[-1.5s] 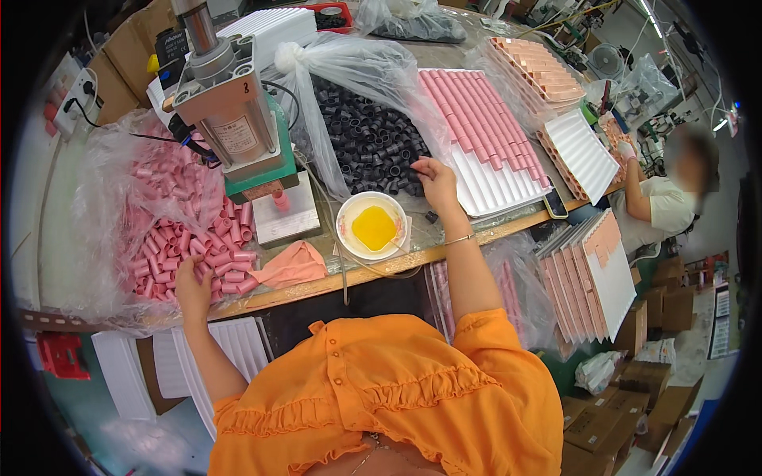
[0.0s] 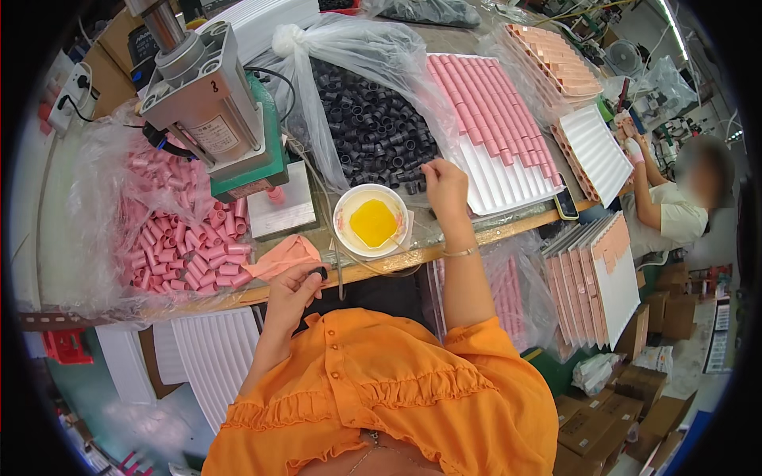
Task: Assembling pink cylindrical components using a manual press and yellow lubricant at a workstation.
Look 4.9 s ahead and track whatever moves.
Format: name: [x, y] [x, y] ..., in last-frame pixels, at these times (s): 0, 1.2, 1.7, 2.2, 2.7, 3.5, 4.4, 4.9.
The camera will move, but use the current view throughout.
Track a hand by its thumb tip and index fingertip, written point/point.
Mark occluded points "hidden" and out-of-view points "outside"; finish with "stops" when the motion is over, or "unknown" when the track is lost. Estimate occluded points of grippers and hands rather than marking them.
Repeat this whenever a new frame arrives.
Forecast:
pink plastic tube: hidden hidden [277, 246] [333, 247] [320, 244] [301, 247] [282, 253] [325, 252]
black plastic insert: [425, 170] [380, 224] [376, 232] [346, 240] [329, 233] [313, 243] hidden hidden
pink cylindrical cap: hidden hidden hidden hidden [514, 172] [326, 239] hidden hidden
left hand: [320, 275]/[325, 264] [225, 259]/[222, 248] [275, 254]/[277, 238] [337, 256]/[337, 235] [326, 251]/[322, 228] [295, 253]/[299, 234] [273, 259]/[271, 228] [322, 260]/[313, 240]
right hand: [427, 168]/[431, 170] [391, 229]/[390, 226] [384, 234]/[382, 232] [359, 246]/[362, 240] [502, 168]/[516, 168] [333, 245]/[332, 234] [301, 241]/[304, 214] [329, 250]/[343, 239]

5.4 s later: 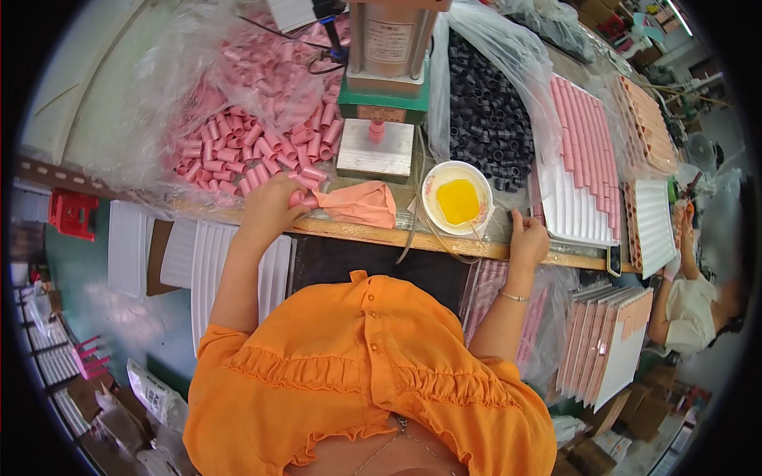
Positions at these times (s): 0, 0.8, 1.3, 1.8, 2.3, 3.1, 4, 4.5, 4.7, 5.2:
pink plastic tube: [296, 199] [369, 207] [397, 194] [391, 184] [365, 182] [326, 135] [386, 209] [370, 227] [383, 233] [309, 176]
pink plastic tube: [310, 201] [402, 208] [420, 192] [409, 180] [394, 175] [375, 140] [412, 199] [406, 240] [407, 240] [353, 212]
black plastic insert: [513, 215] [451, 202] [444, 200] [424, 188] [414, 184] hidden hidden hidden hidden hidden
pink cylindrical cap: hidden hidden hidden [573, 164] [533, 165] hidden hidden hidden hidden hidden
left hand: [305, 208]/[297, 196] [397, 219]/[402, 199] [412, 188]/[419, 190] [404, 176]/[414, 182] [397, 177]/[389, 158] [349, 138]/[341, 117] [403, 214]/[397, 177] [398, 250]/[395, 208] [405, 255]/[404, 220] [312, 178]/[309, 170]
right hand: [515, 212]/[520, 225] [454, 212]/[461, 208] [444, 213]/[452, 207] [564, 159]/[569, 162] [532, 173]/[540, 171] [374, 144]/[385, 128] [411, 198]/[416, 188] [408, 243]/[409, 234] [407, 245]/[409, 233] [512, 182]/[514, 177]

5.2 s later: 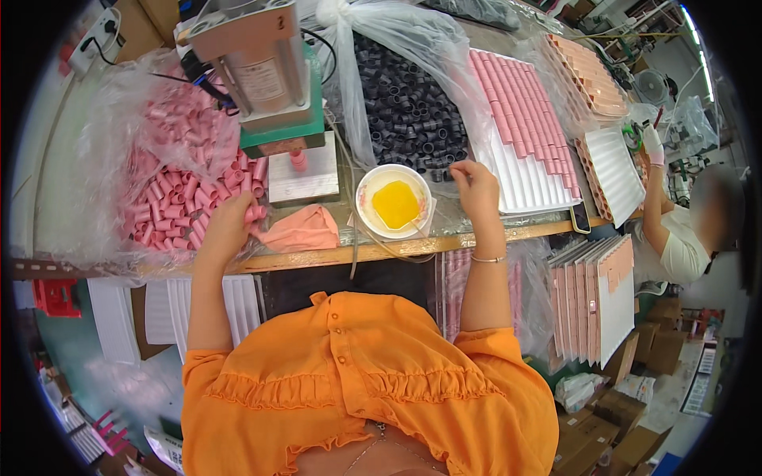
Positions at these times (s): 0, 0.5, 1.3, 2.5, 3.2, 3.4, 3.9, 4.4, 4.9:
pink plastic tube: [252, 214] [240, 237] [338, 214] [270, 219] [250, 179] [246, 228] [302, 303] [304, 323] [271, 311]
pink plastic tube: [296, 242] [253, 228] [342, 205] [277, 203] [262, 170] [261, 219] [315, 289] [319, 310] [282, 302]
pink plastic tube: hidden [270, 218] [361, 198] [303, 191] [304, 162] [284, 211] [329, 271] [326, 297] [290, 289]
black plastic insert: [454, 173] [422, 182] [379, 203] [324, 200] hidden hidden hidden hidden hidden
left hand: [256, 215]/[252, 209] [271, 229]/[260, 219] [353, 200]/[359, 189] [309, 198]/[281, 191] [283, 175]/[266, 163] [286, 228]/[271, 210] [322, 290]/[310, 281] [326, 311]/[312, 304] [288, 308]/[272, 301]
right hand: [453, 171]/[454, 166] [428, 190]/[428, 185] [380, 220]/[383, 211] [336, 220]/[335, 176] [308, 174]/[313, 149] [315, 216]/[315, 182] [329, 278]/[324, 268] [322, 296]/[335, 288] [310, 293]/[338, 296]

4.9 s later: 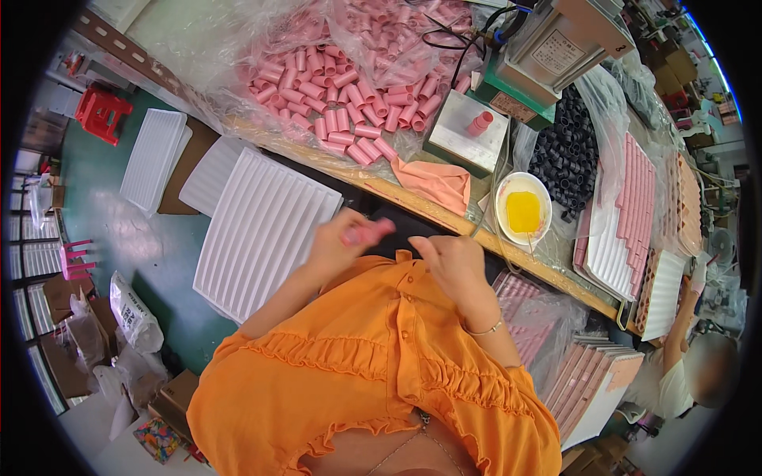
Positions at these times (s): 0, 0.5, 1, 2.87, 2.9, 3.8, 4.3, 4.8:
pink plastic tube: [352, 237] [310, 199] hidden [314, 198] stops
pink plastic tube: [368, 234] [321, 199] hidden [320, 202] stops
pink plastic tube: [382, 227] [331, 201] hidden [331, 206] stops
pink plastic tube: hidden hidden hidden [503, 184] [506, 186] [517, 193] [491, 171] [488, 166]
black plastic insert: hidden hidden hidden [536, 206] [536, 204] [539, 204] [505, 186] [505, 180]
pink cylindrical cap: hidden hidden hidden hidden hidden hidden [616, 203] [518, 191]
left hand: [371, 243]/[358, 228] [326, 210]/[311, 205] [325, 204]/[322, 186] [494, 174]/[503, 181] [498, 177]/[506, 183] [518, 196]/[512, 184] [493, 173]/[490, 158] [486, 166]/[478, 148]
right hand: [416, 242]/[438, 260] [544, 233]/[537, 252] [578, 226]/[570, 245] [537, 216]/[543, 212] [536, 215]/[543, 211] [534, 212]/[540, 208] [613, 200]/[619, 209] [519, 198]/[535, 186]

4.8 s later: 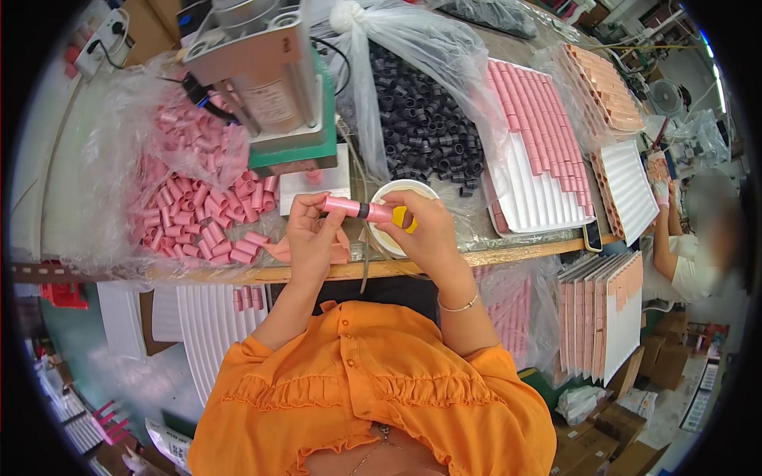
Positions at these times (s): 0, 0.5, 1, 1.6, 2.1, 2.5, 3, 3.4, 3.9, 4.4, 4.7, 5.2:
pink plastic tube: [342, 207] [348, 179] [296, 222] [351, 238] [260, 232] [249, 242] [312, 233] [354, 231] [317, 228] [316, 226] [306, 229] [262, 181]
pink plastic tube: hidden hidden hidden hidden hidden [271, 235] [332, 222] [371, 220] [336, 217] [344, 215] [334, 216] [318, 174]
black plastic insert: hidden hidden hidden hidden [469, 196] [406, 227] [389, 230] [389, 221] [353, 222] [366, 220] hidden hidden
pink cylindrical cap: hidden hidden hidden hidden hidden hidden hidden hidden [535, 172] [383, 223] [352, 220] hidden
left hand: [338, 209]/[325, 196] [310, 181]/[297, 162] [290, 226]/[293, 193] [348, 243]/[343, 220] [255, 238]/[257, 228] [270, 245]/[268, 229] [335, 229]/[335, 203] [365, 217]/[370, 214] [328, 216]/[337, 205] [342, 218]/[326, 200] [334, 224]/[318, 207] [286, 181]/[279, 165]
right hand: [387, 220]/[395, 200] [341, 195]/[347, 180] [330, 214]/[336, 186] [363, 231]/[373, 219] [468, 198]/[468, 191] [414, 230]/[415, 226] [400, 236]/[400, 232] [387, 234]/[392, 228] [535, 168]/[546, 171] [386, 230]/[397, 195] [350, 231]/[346, 200] [316, 184]/[320, 162]

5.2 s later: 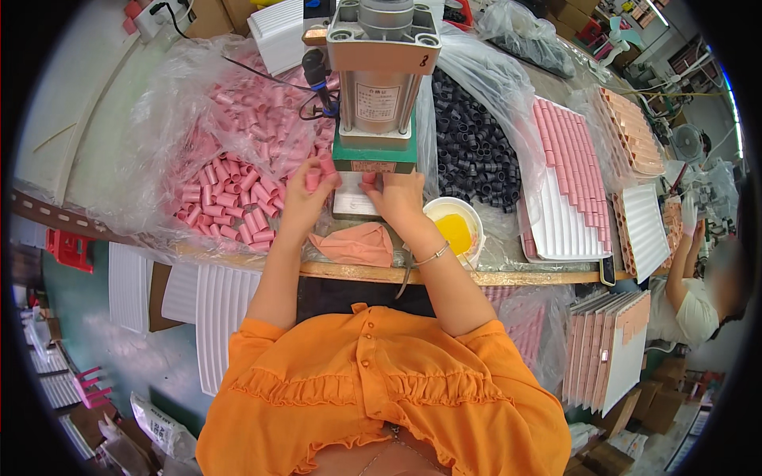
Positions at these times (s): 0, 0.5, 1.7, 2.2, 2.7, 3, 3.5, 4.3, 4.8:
pink plastic tube: [313, 178] [352, 241] [287, 229] [284, 238] [374, 248] [379, 247] [393, 244] [381, 248] [373, 252]
pink plastic tube: [369, 180] [382, 243] hidden [299, 237] [391, 246] [397, 245] [409, 240] [393, 238] [383, 244]
pink plastic tube: hidden hidden hidden [318, 232] [410, 244] [414, 241] [424, 238] [400, 229] [392, 235]
black plastic insert: hidden hidden hidden [491, 200] [445, 239] [444, 238] [436, 235] [413, 232] hidden
left hand: [338, 182]/[331, 166] [380, 257]/[381, 220] [295, 237]/[294, 226] [315, 247]/[307, 233] [400, 254]/[396, 241] [401, 251]/[399, 239] [419, 247]/[414, 235] [390, 243]/[394, 228] [378, 242]/[378, 229]
right hand: [365, 189]/[372, 169] [383, 242]/[379, 232] [487, 211]/[487, 211] [491, 200]/[498, 205] [455, 241]/[453, 240] [450, 248]/[455, 243] [534, 211]/[542, 209] [429, 243]/[437, 207] [399, 243]/[400, 235]

